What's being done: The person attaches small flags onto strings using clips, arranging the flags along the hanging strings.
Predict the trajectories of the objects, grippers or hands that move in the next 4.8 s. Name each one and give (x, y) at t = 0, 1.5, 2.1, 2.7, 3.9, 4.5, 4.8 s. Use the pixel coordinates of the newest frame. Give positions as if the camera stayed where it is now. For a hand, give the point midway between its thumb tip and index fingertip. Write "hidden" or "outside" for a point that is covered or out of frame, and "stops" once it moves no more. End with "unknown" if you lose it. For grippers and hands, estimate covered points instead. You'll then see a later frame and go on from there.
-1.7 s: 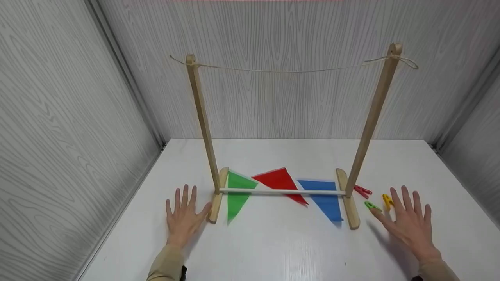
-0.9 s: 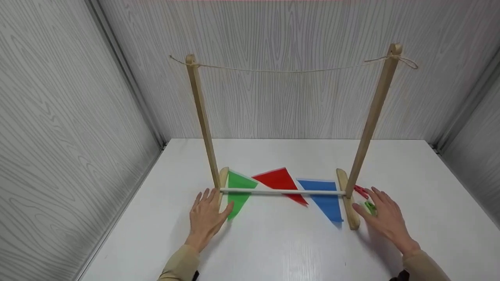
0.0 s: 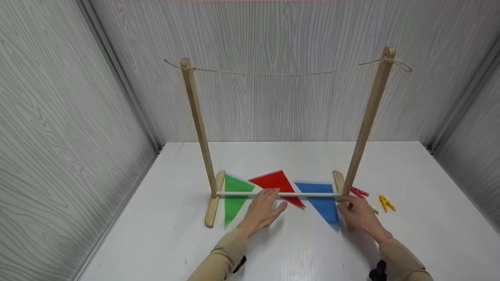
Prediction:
blue triangular flag: (321, 199) (324, 202) (324, 206) (324, 213) (326, 221) (334, 213) (329, 213)
left hand: (280, 192) (316, 214) (317, 221) (314, 221) (314, 221) (300, 190) (300, 187)
right hand: (334, 199) (328, 211) (328, 208) (330, 205) (336, 193) (341, 185) (338, 183)

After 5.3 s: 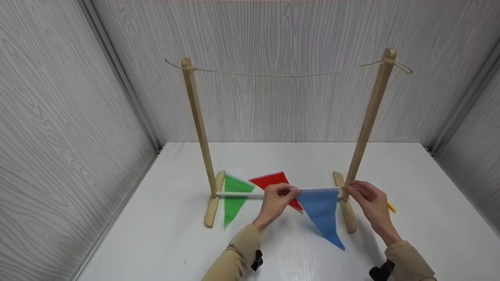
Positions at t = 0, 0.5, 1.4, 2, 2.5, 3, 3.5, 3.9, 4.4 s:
blue triangular flag: (323, 208) (317, 202) (317, 205) (317, 204) (317, 200) (316, 183) (312, 168) (313, 161) (316, 148)
yellow clothespin: (390, 206) (388, 205) (386, 203) (385, 203) (381, 190) (378, 174) (382, 161) (390, 143) (395, 118)
left hand: (296, 185) (292, 183) (291, 186) (291, 185) (291, 181) (286, 171) (281, 160) (280, 148) (282, 133)
right hand: (346, 182) (372, 186) (385, 202) (385, 204) (382, 190) (380, 173) (388, 159) (398, 140) (404, 112)

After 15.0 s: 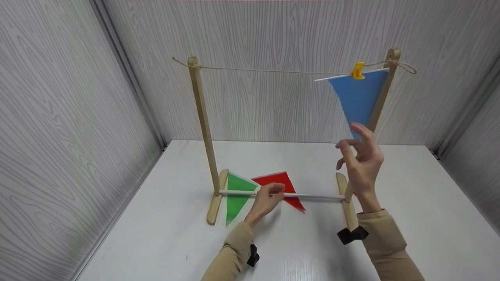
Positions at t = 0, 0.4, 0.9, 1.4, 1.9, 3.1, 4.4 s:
red triangular flag: (281, 183) (281, 183) (282, 187) (287, 192) (290, 205) (292, 208) (294, 213)
left hand: (281, 187) (284, 198) (284, 203) (282, 204) (283, 204) (278, 200) (273, 203)
right hand: (341, 131) (311, 172) (298, 192) (299, 197) (297, 200) (294, 204) (296, 205)

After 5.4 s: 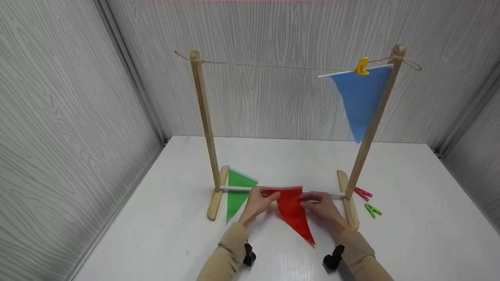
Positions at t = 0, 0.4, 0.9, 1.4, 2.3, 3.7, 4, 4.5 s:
red triangular flag: (292, 206) (293, 201) (292, 198) (290, 195) (290, 196) stops
green clothespin: (373, 211) (373, 211) (373, 211) (373, 211) (373, 211) (371, 209) (373, 203) (369, 199)
left hand: (276, 189) (275, 185) (275, 182) (272, 179) (276, 178) (274, 179) stops
right hand: (296, 197) (299, 187) (298, 186) (303, 181) (370, 194) (370, 206) (373, 201) (372, 192)

